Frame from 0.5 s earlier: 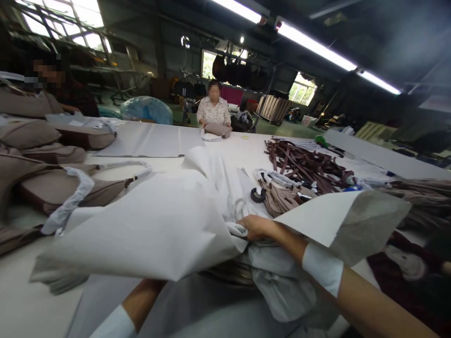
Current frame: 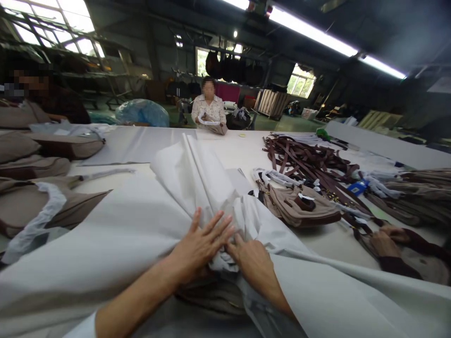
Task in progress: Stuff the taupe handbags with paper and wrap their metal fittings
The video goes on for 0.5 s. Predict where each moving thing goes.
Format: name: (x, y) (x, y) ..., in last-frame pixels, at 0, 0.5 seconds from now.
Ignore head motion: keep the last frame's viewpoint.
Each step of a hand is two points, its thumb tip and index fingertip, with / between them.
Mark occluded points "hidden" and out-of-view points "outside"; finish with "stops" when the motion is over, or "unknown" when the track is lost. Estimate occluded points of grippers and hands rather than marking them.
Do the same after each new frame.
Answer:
grey-white stuffing paper: (215, 239) (235, 250)
left hand: (218, 275)/(233, 242) (222, 248)/(225, 240)
right hand: (236, 248)/(225, 241) (249, 273)/(257, 240)

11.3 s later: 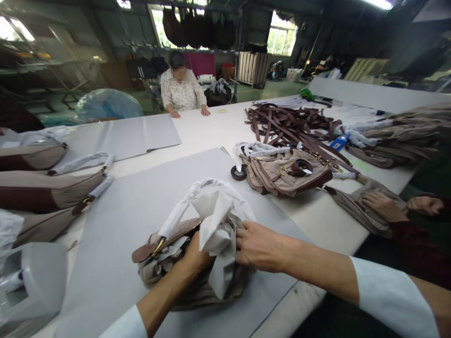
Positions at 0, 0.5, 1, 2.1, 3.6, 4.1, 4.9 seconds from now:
grey-white stuffing paper: (215, 235) (211, 235) (221, 252) (223, 265) (218, 277) (219, 277) (214, 281)
taupe handbag with wrapped handle: (197, 274) (199, 273) (207, 279) (213, 291) (219, 299) (217, 301) (212, 303)
right hand: (241, 257)/(246, 258) (235, 248)/(240, 252) (235, 271)/(232, 262) (252, 301)/(241, 284) (262, 318)/(267, 312) (248, 325)/(231, 297) (261, 298)/(264, 299)

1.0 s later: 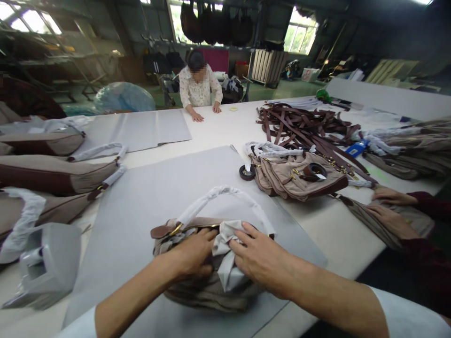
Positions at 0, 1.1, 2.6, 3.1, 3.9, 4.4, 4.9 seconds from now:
grey-white stuffing paper: (227, 252) (228, 265) (221, 275) (222, 275) (218, 280) (219, 278) (216, 277)
taupe handbag with wrapped handle: (211, 277) (216, 289) (221, 297) (218, 300) (215, 301) (214, 302) (211, 304)
right hand: (240, 272)/(238, 262) (256, 305)/(244, 285) (264, 323)/(271, 318) (249, 328)/(234, 297) (264, 303)/(268, 304) (261, 299)/(257, 297) (256, 297)/(256, 292)

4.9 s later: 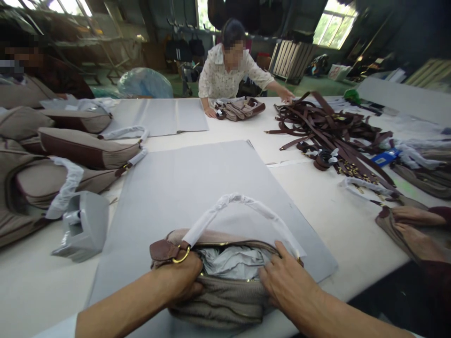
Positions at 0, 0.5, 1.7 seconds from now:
grey-white stuffing paper: (231, 261) (233, 258) (207, 260)
taupe handbag with wrapped handle: (227, 284) (220, 283) (218, 275)
left hand: (197, 289)/(194, 281) (230, 281)/(225, 282) (287, 293)/(284, 276)
right hand: (269, 284)/(269, 281) (271, 303)/(269, 290) (293, 280)/(287, 262)

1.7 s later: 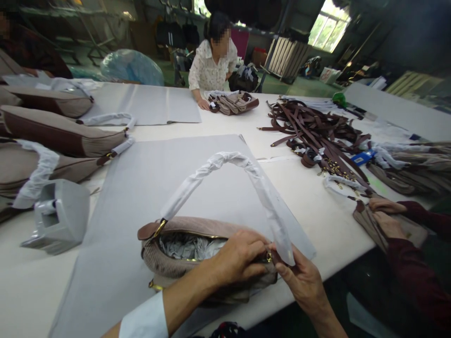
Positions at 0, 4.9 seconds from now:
taupe handbag with wrapped handle: (204, 261) (231, 230)
left hand: (269, 274)/(267, 260) (141, 285)/(152, 277)
right hand: (275, 263)/(271, 248) (295, 284)/(270, 273)

